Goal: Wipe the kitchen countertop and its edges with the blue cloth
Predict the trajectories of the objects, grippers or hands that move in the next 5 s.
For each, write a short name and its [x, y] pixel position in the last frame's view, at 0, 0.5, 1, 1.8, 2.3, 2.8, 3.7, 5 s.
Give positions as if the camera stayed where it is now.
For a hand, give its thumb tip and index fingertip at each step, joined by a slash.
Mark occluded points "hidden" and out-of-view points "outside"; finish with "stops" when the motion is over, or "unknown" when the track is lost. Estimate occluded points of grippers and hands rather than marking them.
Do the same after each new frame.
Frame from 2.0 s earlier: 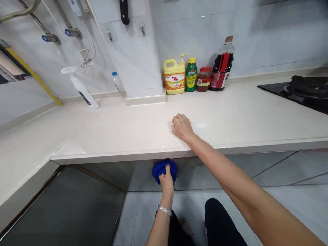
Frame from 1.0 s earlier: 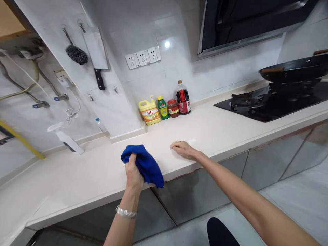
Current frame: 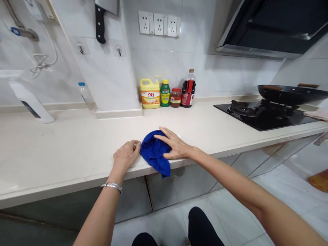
blue cloth: [156, 151] [139, 154] [167, 151] [182, 144] [183, 144] [183, 145] [233, 131] [244, 128]
left hand: [140, 143]/[140, 145] [134, 140]/[134, 145] [138, 144]/[139, 144] [237, 245]/outside unknown
right hand: [163, 156]/[155, 137] [140, 154]/[146, 145] [171, 151]/[174, 142] [185, 145]/[187, 138] [186, 144]/[188, 139] [185, 145]/[187, 139] [229, 132]/[236, 130] [248, 131]/[249, 124]

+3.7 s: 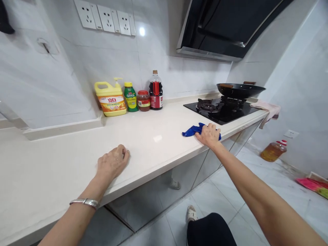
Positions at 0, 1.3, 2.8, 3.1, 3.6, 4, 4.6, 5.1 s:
blue cloth: [199, 131] [207, 126] [218, 127] [198, 137] [140, 169] [158, 146] [160, 128] [99, 138]
right hand: [196, 132]/[202, 129] [212, 129]/[212, 122] [221, 129]/[223, 124] [202, 143]/[203, 137] [141, 179]/[145, 167] [163, 147]/[163, 140] [160, 129]/[165, 127] [95, 142]/[104, 135]

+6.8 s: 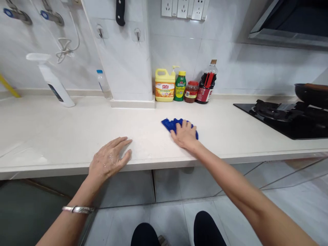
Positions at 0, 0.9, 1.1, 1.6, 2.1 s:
blue cloth: [178, 127] [148, 138] [107, 138] outside outside
left hand: [130, 150]/[131, 140] [158, 143]/[155, 135] [119, 140]/[115, 134] outside outside
right hand: [171, 131]/[178, 127] [184, 131]/[183, 130] [184, 132]/[183, 130] stops

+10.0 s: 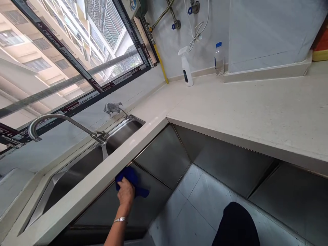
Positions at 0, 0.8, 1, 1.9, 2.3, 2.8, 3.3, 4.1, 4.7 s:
blue cloth: [130, 180] [156, 148] [190, 114] outside outside hidden outside outside outside
left hand: [127, 182]/[126, 182] [150, 151]/[146, 139] [176, 96]/[170, 82] [240, 112]/[236, 104] [241, 113]/[236, 104] [248, 111]/[237, 105] [247, 112]/[239, 107] [239, 113]/[237, 106] [243, 112]/[238, 106]

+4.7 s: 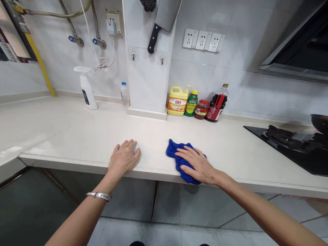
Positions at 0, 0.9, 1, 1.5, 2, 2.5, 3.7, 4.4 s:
blue cloth: [184, 159] [170, 131] [179, 132] [215, 142] [222, 148] [221, 146] [263, 176] [191, 168]
left hand: [138, 149]/[136, 143] [135, 148]/[134, 143] [135, 148]/[134, 142] [137, 144]/[132, 139] [166, 137]/[156, 136] [190, 144]/[184, 135] [192, 144]/[186, 137] [188, 145]/[185, 136]
right hand: [181, 167]/[175, 155] [164, 130]/[163, 128] [173, 131]/[172, 128] [210, 142]/[206, 137] [216, 146]/[213, 141] [215, 145]/[213, 140] [260, 188]/[262, 172] [180, 180]/[181, 164]

